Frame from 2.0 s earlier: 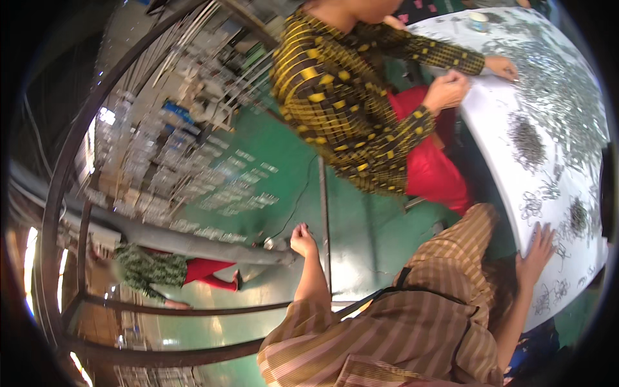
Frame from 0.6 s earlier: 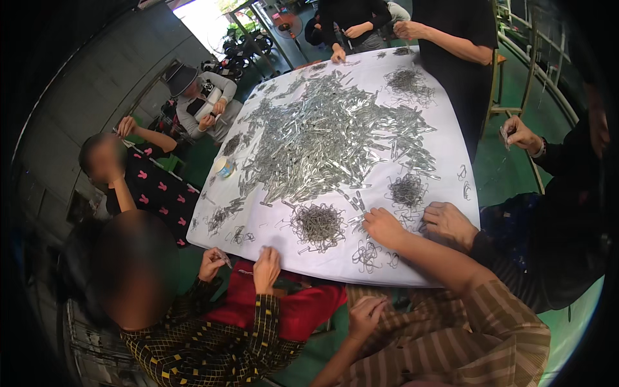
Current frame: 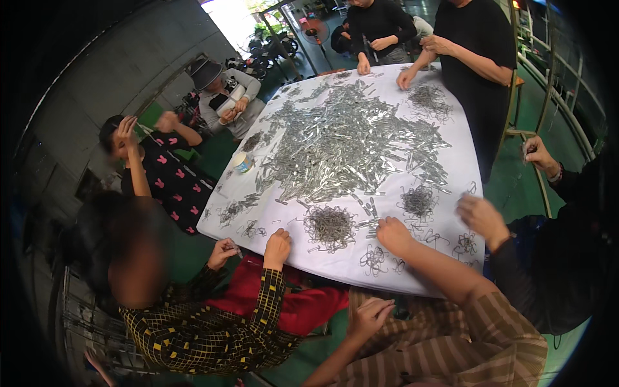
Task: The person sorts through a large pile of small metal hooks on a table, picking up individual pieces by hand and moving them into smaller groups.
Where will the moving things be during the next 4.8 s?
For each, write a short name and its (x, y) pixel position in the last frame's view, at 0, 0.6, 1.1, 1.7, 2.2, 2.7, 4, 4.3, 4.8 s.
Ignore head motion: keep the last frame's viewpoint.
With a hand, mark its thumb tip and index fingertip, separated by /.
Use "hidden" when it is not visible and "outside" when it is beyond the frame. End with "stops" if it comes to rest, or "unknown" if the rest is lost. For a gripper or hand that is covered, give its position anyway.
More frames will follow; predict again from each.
chain of metal strips and hooks: hidden (397, 257) (401, 273) (396, 294) (396, 299) (392, 299) (389, 296) stops
left hand: (389, 306)/(389, 302) (395, 295)/(394, 292) (401, 296)/(399, 291) (383, 304)/(384, 292) (333, 250)/(333, 249) (331, 251)/(330, 250) (334, 253)/(334, 254) (329, 246)/(328, 245) (325, 244)/(325, 245)
right hand: (384, 235)/(385, 235) (400, 261)/(398, 253) (402, 279)/(402, 264) (403, 301)/(399, 286) (401, 306)/(397, 293) (399, 306)/(394, 293) (396, 305)/(392, 291) stops

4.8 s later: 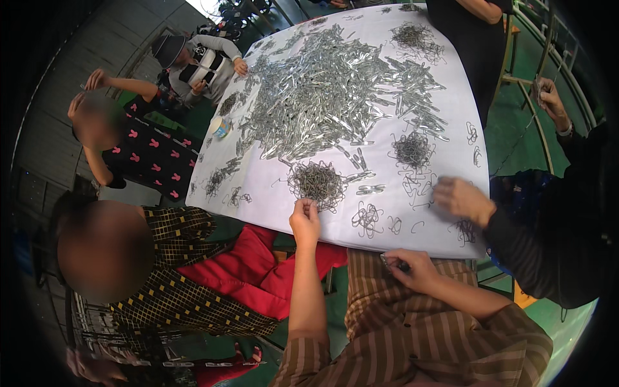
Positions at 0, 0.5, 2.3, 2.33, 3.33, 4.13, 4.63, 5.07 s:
chain of metal strips and hooks: (384, 259) (387, 257) (390, 246) (390, 247) (388, 248) (388, 248) (386, 247) (389, 259)
small wire hook: (309, 200) (375, 244) hidden hidden hidden hidden hidden hidden
left hand: (313, 204)/(313, 206) (364, 245)/(363, 244) (389, 251)/(385, 248) (388, 251)/(384, 248) (388, 257)/(383, 254) (315, 215)/(316, 215) (378, 249)/(377, 244) (380, 255)/(382, 252)
right hand: (393, 268)/(386, 255) (395, 265)/(390, 252) (386, 229)/(391, 226) (386, 230)/(391, 228) (387, 240)/(393, 237) (387, 257)/(392, 252) (387, 256)/(393, 252) (393, 212)/(394, 203)

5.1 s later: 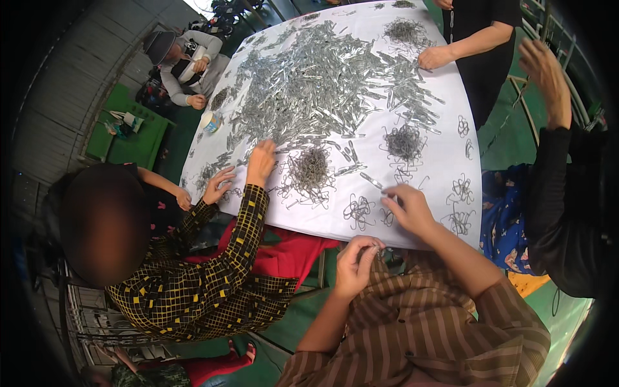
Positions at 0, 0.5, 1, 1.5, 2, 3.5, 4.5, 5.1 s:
chain of metal strips and hooks: (381, 251) (378, 252) (379, 242) (377, 228) (380, 230) (387, 249) (377, 233) (375, 241)
flat shiny metal strip: (371, 181) (367, 185) (374, 221) hidden hidden hidden hidden hidden
left hand: (373, 246)/(375, 243) (372, 247)/(373, 244) (373, 241)/(373, 240) (325, 216)/(325, 213) (323, 209)/(322, 208) (381, 245)/(381, 243) (318, 204)/(315, 206) (313, 203)/(313, 206)
right hand: (384, 204)/(386, 195) (368, 191)/(371, 186) (372, 222)/(374, 219) (377, 236)/(381, 232) (382, 239)/(386, 235) (373, 191)/(377, 188) (380, 243)/(384, 241) (379, 250)/(383, 246)

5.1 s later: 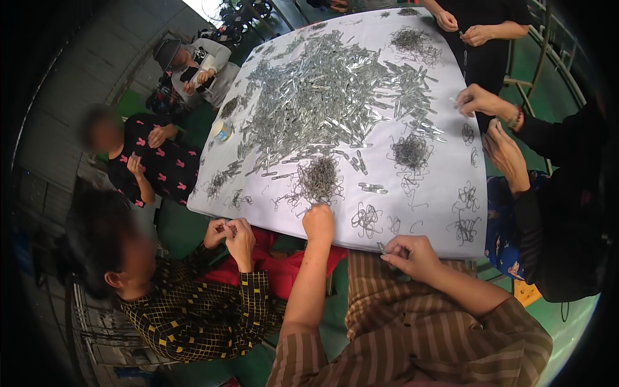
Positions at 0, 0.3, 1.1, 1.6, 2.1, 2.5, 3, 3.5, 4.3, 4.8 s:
chain of metal strips and hooks: (382, 249) (383, 247) (378, 244) (388, 254) (389, 248) (385, 243) (385, 235) (385, 234) (379, 242) (390, 252)
flat shiny metal strip: (374, 190) (374, 190) (374, 190) (374, 190) (376, 192) (380, 219) hidden hidden hidden hidden
small wire hook: hidden (323, 211) (374, 238) hidden hidden hidden hidden hidden hidden hidden
small wire hook: hidden hidden hidden hidden hidden hidden hidden (338, 211) (378, 235) hidden
left hand: (323, 212)/(322, 214) (326, 214)/(323, 216) (371, 238)/(370, 236) (382, 252)/(380, 251) (385, 246)/(383, 246) (385, 243)/(381, 243) (338, 212)/(334, 215) (340, 214)/(338, 215) (375, 234)/(373, 231) (385, 251)/(383, 250)
right hand: (386, 258)/(389, 253) (386, 256)/(390, 252) (384, 250)/(388, 247) (378, 195)/(381, 189) (382, 202)/(387, 200) (378, 225)/(385, 225) (384, 244)/(390, 242) (386, 244)/(391, 242) (386, 244)/(388, 244) (377, 183)/(379, 180)

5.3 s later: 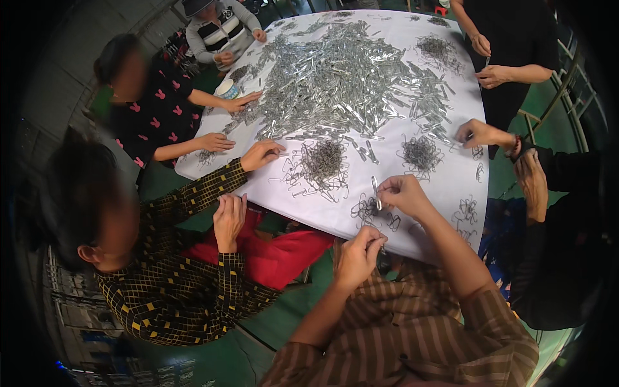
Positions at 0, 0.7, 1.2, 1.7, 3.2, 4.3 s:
chain of metal strips and hooks: (383, 245) (384, 228) (390, 254) (387, 260) (389, 252) (394, 258)
flat shiny metal strip: (376, 193) (385, 211) hidden hidden hidden hidden
left hand: (379, 239)/(375, 238) (378, 239)/(375, 236) (346, 196)/(344, 198) (377, 215)/(375, 214) (365, 216)/(363, 215) (382, 255)/(385, 253)
right hand: (379, 196)/(379, 193) (387, 225)/(385, 210) (393, 262)/(391, 247) (393, 270)/(389, 256) (391, 259)/(392, 250) (393, 195)/(395, 190)

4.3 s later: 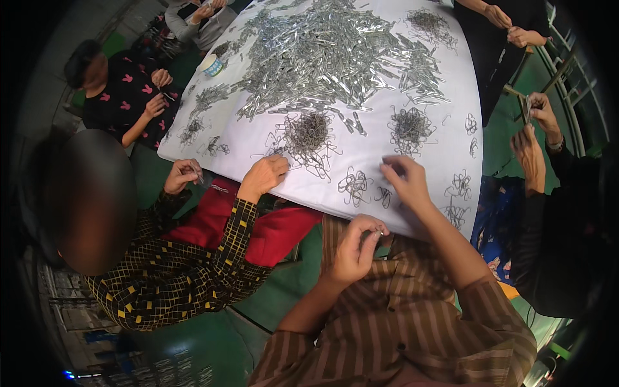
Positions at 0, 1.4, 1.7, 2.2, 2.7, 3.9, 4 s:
chain of metal strips and hooks: (385, 235) (382, 225) (382, 216) (382, 202) hidden (378, 208) (377, 209)
flat shiny metal strip: hidden (371, 164) (382, 188) hidden hidden hidden hidden
left hand: (373, 232)/(375, 230) (376, 235)/(377, 233) (376, 221)/(375, 218) (359, 210)/(360, 206) (324, 184)/(324, 181) (350, 200)/(349, 195) (354, 204)/(353, 199)
right hand: (383, 168)/(384, 163) (369, 178)/(367, 162) (384, 205)/(384, 184) (385, 213)/(386, 198) unknown

